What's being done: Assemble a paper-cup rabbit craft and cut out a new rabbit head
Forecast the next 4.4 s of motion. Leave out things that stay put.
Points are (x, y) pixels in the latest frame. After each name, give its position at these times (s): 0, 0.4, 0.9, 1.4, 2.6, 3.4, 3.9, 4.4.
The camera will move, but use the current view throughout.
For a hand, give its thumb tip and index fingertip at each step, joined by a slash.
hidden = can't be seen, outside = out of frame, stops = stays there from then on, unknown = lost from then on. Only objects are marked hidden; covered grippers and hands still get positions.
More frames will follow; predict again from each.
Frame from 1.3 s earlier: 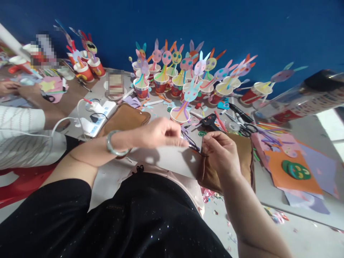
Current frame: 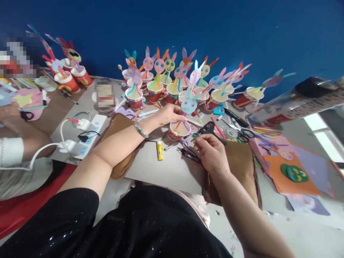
right hand: (194, 137)/(199, 139) (194, 136)/(199, 137) (190, 135)/(195, 137) (189, 132)/(194, 136) (187, 130)/(191, 133) (186, 135)/(190, 130) (189, 132)/(190, 133) (190, 133)/(192, 134)

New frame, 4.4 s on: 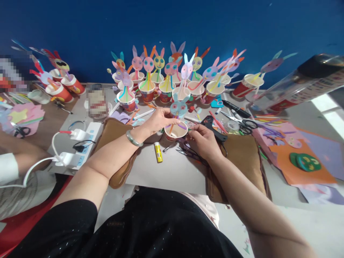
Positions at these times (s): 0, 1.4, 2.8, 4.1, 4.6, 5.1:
right hand: (186, 131)/(189, 132) (187, 131)/(188, 131) (192, 135)/(202, 132) (190, 132)/(192, 132) (189, 132)/(191, 131) (189, 134)/(191, 128)

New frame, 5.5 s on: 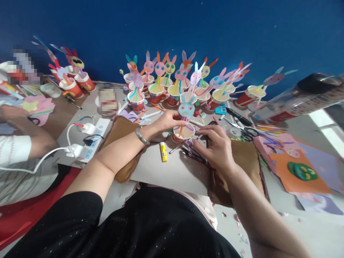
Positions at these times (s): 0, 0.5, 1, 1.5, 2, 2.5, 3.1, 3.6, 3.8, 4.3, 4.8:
paper-cup rabbit with light blue head: (184, 131) (183, 131) (185, 132) (185, 131) (184, 128) (188, 100) (190, 97) (180, 97) (168, 98) (163, 100) (164, 99)
left hand: (193, 125)/(187, 123) (188, 122)/(184, 121) (191, 125)/(187, 124) (190, 125)/(184, 125) (191, 116)/(183, 120) (165, 101)/(167, 105) (170, 119)/(166, 118) (179, 136)/(174, 121) (180, 146)/(175, 126) (179, 147)/(174, 130) (179, 147)/(173, 129)
right hand: (193, 138)/(194, 134) (185, 142)/(184, 137) (188, 144)/(185, 141) (188, 143)/(184, 140) (186, 139)/(184, 139) (189, 112)/(187, 114) (191, 111)/(189, 111) (181, 108)/(179, 108) (170, 107)/(171, 108) (163, 107)/(166, 110) (163, 106)/(166, 109)

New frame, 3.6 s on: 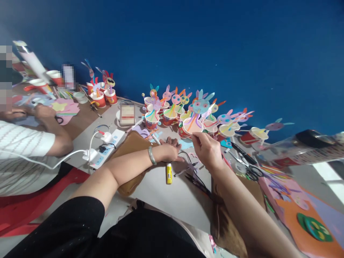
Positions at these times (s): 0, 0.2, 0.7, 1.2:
paper-cup rabbit with light blue head: (192, 126) (181, 124) (175, 125) (176, 124)
left hand: (185, 160)/(182, 145) (184, 171)/(182, 150) (184, 172)/(180, 153) (184, 171)/(179, 152)
right hand: (193, 136)/(191, 136) (182, 132)/(182, 133) (174, 131)/(176, 133) (175, 130)/(176, 132)

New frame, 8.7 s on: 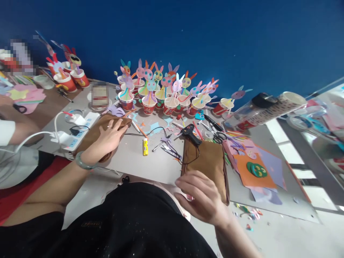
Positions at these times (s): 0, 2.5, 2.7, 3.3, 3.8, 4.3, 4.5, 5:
orange paper sheet: (254, 172) hidden hidden (254, 168) (272, 155) (210, 152) (177, 151) (150, 157)
green paper cutout: (256, 170) (256, 170) (256, 170) (255, 170) (258, 163) (254, 163) (251, 163) (251, 163)
left hand: (117, 135)/(127, 126) (134, 143)/(135, 143) (134, 143)/(136, 142) (135, 142)/(136, 141) (135, 141)/(136, 141) (137, 144)/(138, 141) (150, 157)/(150, 135) (143, 147)/(143, 143)

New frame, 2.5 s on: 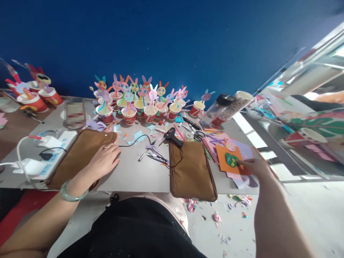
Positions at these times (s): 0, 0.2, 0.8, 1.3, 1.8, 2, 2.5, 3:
orange paper sheet: hidden hidden (231, 157) (241, 144) (190, 151) (159, 156) (135, 168) (127, 185)
green paper cutout: (232, 161) (232, 160) (232, 159) (233, 152) (227, 154) (222, 155) stops
left hand: (118, 156)/(119, 156) (118, 156)/(120, 155) (118, 154)/(120, 153) (119, 154)/(120, 153) (121, 157)/(122, 154) (134, 168)/(132, 145) (126, 159)/(126, 154) (119, 173)/(117, 177)

